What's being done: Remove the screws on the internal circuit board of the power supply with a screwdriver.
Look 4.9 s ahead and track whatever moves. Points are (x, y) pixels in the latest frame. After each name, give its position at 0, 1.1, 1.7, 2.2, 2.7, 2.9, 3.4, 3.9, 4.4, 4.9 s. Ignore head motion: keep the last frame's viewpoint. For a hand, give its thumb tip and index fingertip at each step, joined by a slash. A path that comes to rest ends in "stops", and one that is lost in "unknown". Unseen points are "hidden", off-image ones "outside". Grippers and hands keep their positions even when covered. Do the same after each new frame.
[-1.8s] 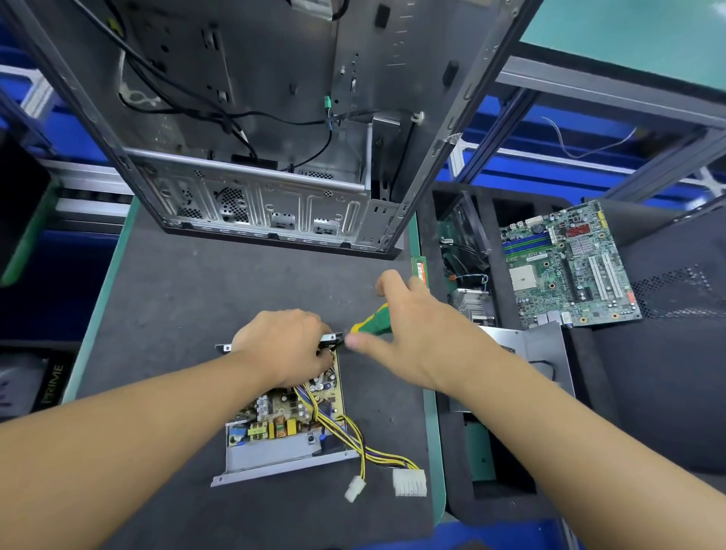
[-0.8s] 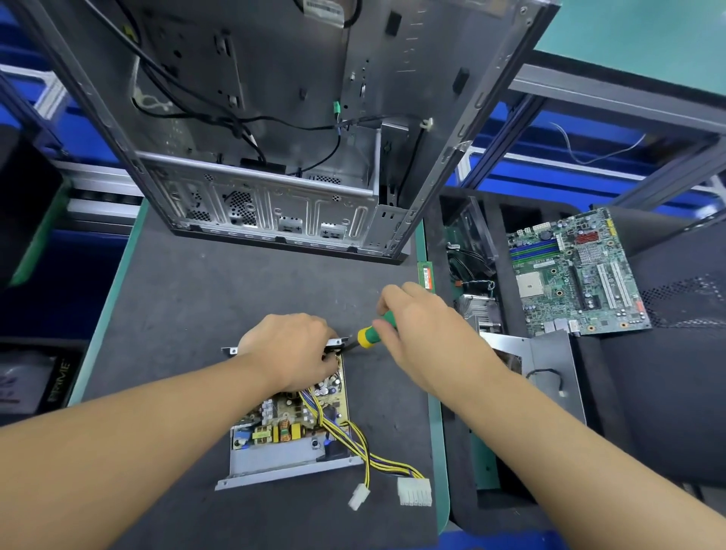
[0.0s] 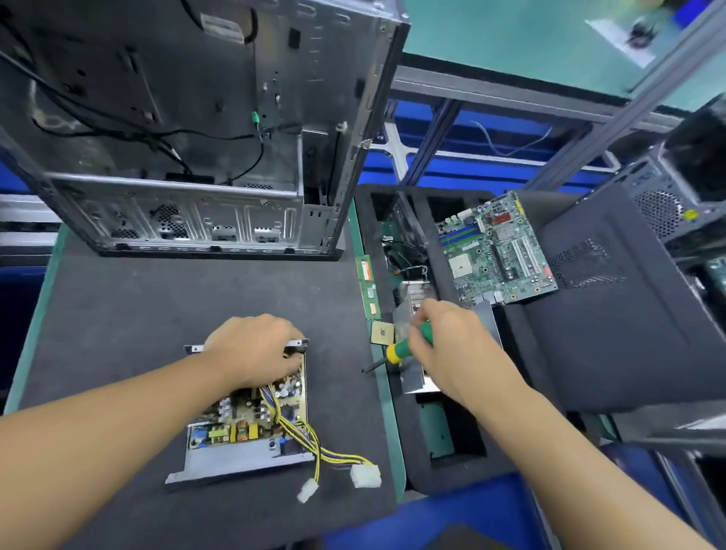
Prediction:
green and yellow screwdriver: (399, 350) (535, 425) (518, 397) (379, 361) (273, 370) (276, 378) (276, 376) (267, 375) (250, 388) (255, 377)
open power supply with circuit board and yellow wires: (246, 415) (246, 415) (246, 415) (251, 407) (224, 362) (213, 374) (218, 348) stops
left hand: (298, 353)/(299, 350) (448, 420)/(451, 436) (416, 410)/(437, 421) (281, 333)/(294, 346) (144, 327)/(144, 328) (199, 339)/(206, 321) (264, 391)/(269, 365) (266, 389)/(266, 367) (266, 388)/(262, 360) (263, 389)/(268, 357)
right hand: (415, 321)/(419, 328) (569, 405)/(568, 418) (541, 372)/(544, 382) (387, 322)/(408, 336) (283, 329)/(300, 333) (280, 347)/(291, 346) (279, 355)/(289, 355) (253, 362)/(281, 355) (254, 364)/(270, 359) (262, 375)/(259, 363)

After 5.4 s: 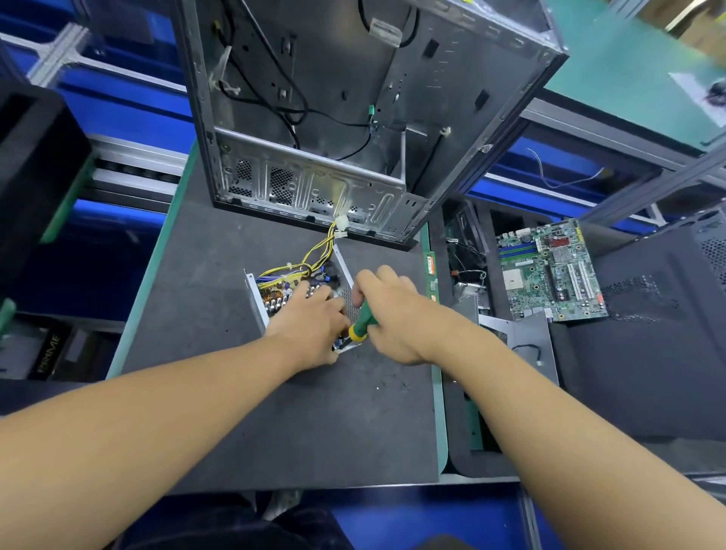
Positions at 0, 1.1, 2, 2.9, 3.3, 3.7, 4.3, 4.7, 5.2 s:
green and yellow screwdriver: (360, 328) (367, 329) (362, 333) (365, 332) (364, 330) (363, 334) (388, 340) (399, 341) (423, 337)
left hand: (341, 345)/(337, 327) (340, 347)/(334, 331) (339, 343)/(336, 337) (339, 345)/(343, 334) (337, 343)/(335, 337) (336, 345)/(338, 340) (340, 349)/(342, 334) (337, 340)/(344, 336) (346, 344)/(351, 347)
right hand: (374, 322)/(361, 304) (360, 302)/(382, 292) (371, 315)/(370, 304) (365, 325)/(362, 297) (358, 321)/(360, 298) (363, 318)/(364, 304) (391, 317)/(392, 317) (401, 319)/(404, 319) (426, 310)/(429, 311)

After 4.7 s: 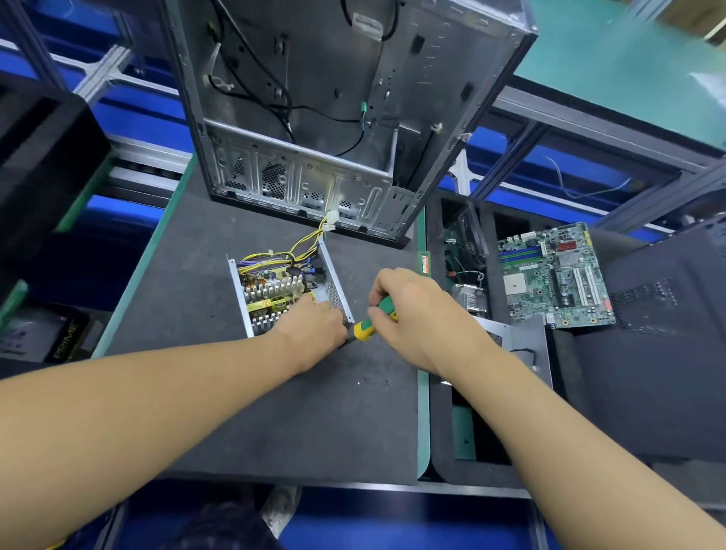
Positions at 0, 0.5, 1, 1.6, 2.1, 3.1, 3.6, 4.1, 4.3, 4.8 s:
green and yellow screwdriver: (366, 327) (388, 322) (514, 369) (448, 336) (303, 339) (282, 345) (264, 350) (264, 350) (273, 344) (268, 349)
open power supply with circuit board and yellow wires: (287, 296) (287, 296) (287, 296) (297, 314) (284, 307) stops
left hand: (319, 332)/(329, 329) (326, 334)/(330, 337) (456, 405)/(458, 416) (345, 324)/(348, 311) (290, 329)/(272, 275) (283, 315)/(268, 281) (269, 322)/(268, 279) (264, 311)/(268, 274) (268, 314)/(265, 280) (267, 318)/(271, 277)
right hand: (369, 304)/(372, 304) (392, 294)/(396, 296) (526, 338)/(525, 331) (458, 303)/(459, 295) (300, 318)/(309, 310) (278, 334)/(283, 321) (268, 350)/(264, 338) (243, 326)/(258, 283) (258, 323)/(273, 297) (256, 329)/(265, 313)

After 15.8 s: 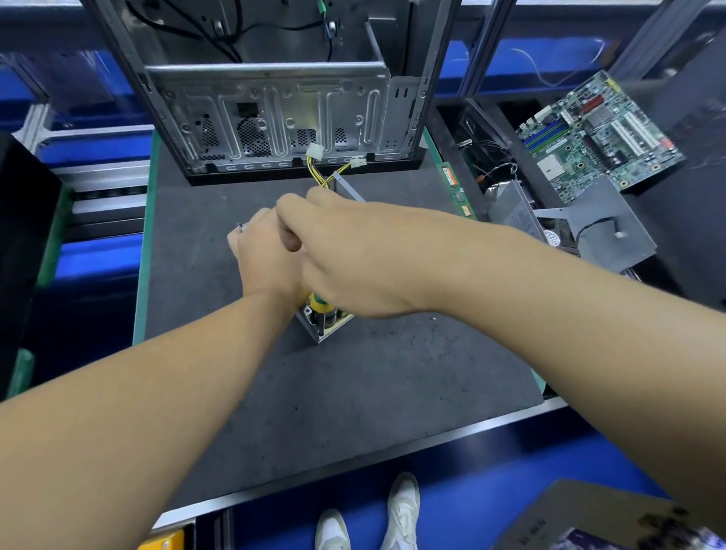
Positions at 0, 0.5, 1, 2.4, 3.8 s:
green and yellow screwdriver: hidden (309, 266) (326, 295) outside (395, 151)
open power supply with circuit board and yellow wires: (318, 266) (318, 266) (318, 266) (318, 266) (334, 263)

